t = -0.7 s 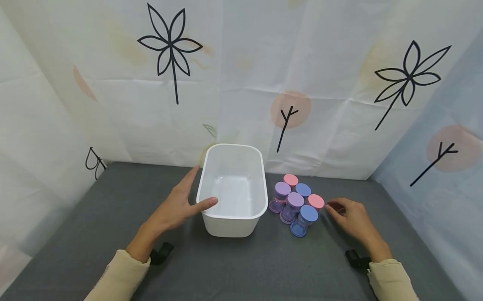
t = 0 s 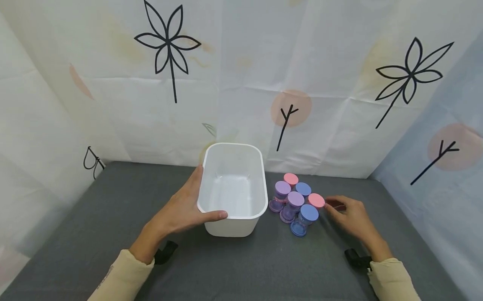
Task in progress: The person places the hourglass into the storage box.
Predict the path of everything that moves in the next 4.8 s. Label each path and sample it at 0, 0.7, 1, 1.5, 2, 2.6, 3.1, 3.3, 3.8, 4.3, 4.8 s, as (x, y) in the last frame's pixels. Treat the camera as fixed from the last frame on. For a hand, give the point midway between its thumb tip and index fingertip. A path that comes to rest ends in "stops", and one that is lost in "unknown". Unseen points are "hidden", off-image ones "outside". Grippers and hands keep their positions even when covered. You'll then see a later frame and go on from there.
pink hourglass: (312, 207) (312, 207) (311, 207) (312, 207) (320, 203) (334, 194) (308, 168) (286, 155) (234, 148) (222, 153) (220, 159)
right hand: (326, 204) (319, 202) (314, 202) (314, 202) (323, 197) (342, 186) (315, 157) (290, 145) (232, 135) (216, 140) (214, 147)

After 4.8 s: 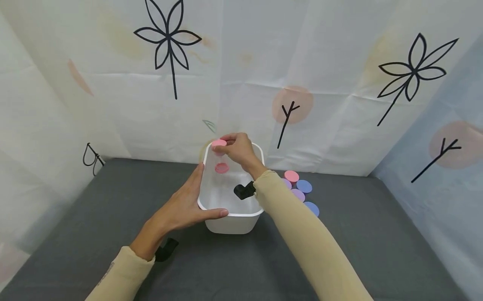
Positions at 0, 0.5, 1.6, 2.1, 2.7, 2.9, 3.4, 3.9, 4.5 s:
pink hourglass: (220, 156) (222, 161) (221, 170) stops
right hand: (215, 144) (216, 149) (216, 163) (217, 158) (221, 147) (223, 141) (255, 149) (295, 173) (310, 202)

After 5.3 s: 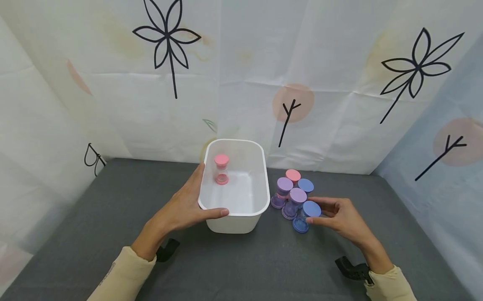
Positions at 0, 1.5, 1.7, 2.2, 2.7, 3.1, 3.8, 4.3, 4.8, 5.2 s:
blue hourglass: (306, 217) (316, 208) (317, 206) (293, 184) (244, 157) (226, 153) (217, 167) (219, 176) stops
right hand: (308, 210) (321, 201) (324, 199) (300, 177) (245, 146) (222, 141) (211, 155) (211, 168) (213, 171) (215, 172)

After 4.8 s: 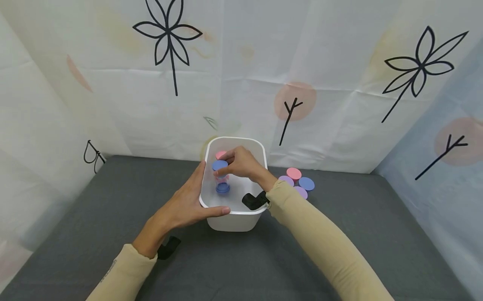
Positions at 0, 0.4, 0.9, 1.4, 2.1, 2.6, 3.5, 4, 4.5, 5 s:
right hand: (214, 169) (216, 170) (215, 172) (216, 167) (225, 154) (256, 162) (310, 172) (307, 186) stops

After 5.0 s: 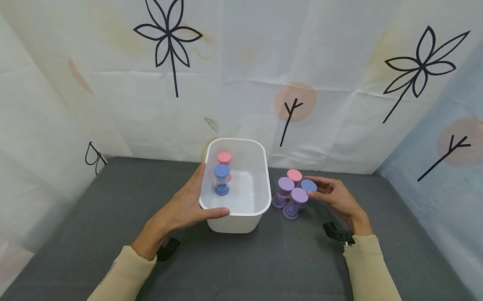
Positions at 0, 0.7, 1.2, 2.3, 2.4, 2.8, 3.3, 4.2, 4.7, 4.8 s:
blue hourglass: (305, 194) (308, 193) (323, 180) (301, 176) (295, 177) (252, 177) (222, 184) (220, 192) stops
right hand: (306, 187) (309, 186) (327, 174) (311, 171) (304, 173) (256, 171) (217, 177) (215, 187) stops

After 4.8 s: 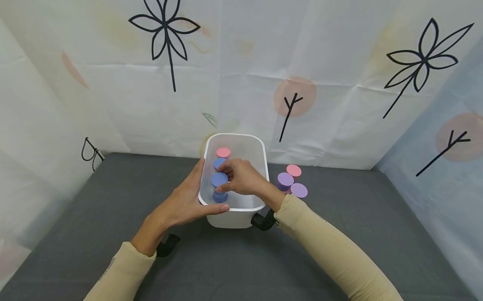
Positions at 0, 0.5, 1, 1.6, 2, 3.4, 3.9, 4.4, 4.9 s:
purple hourglass: (294, 199) (294, 199) (294, 199) (294, 199) (294, 199) (294, 199) (294, 199) (302, 192) (309, 182)
right hand: (215, 183) (215, 182) (216, 176) (242, 166) (279, 171) (295, 195) (295, 194) (305, 185) (317, 176)

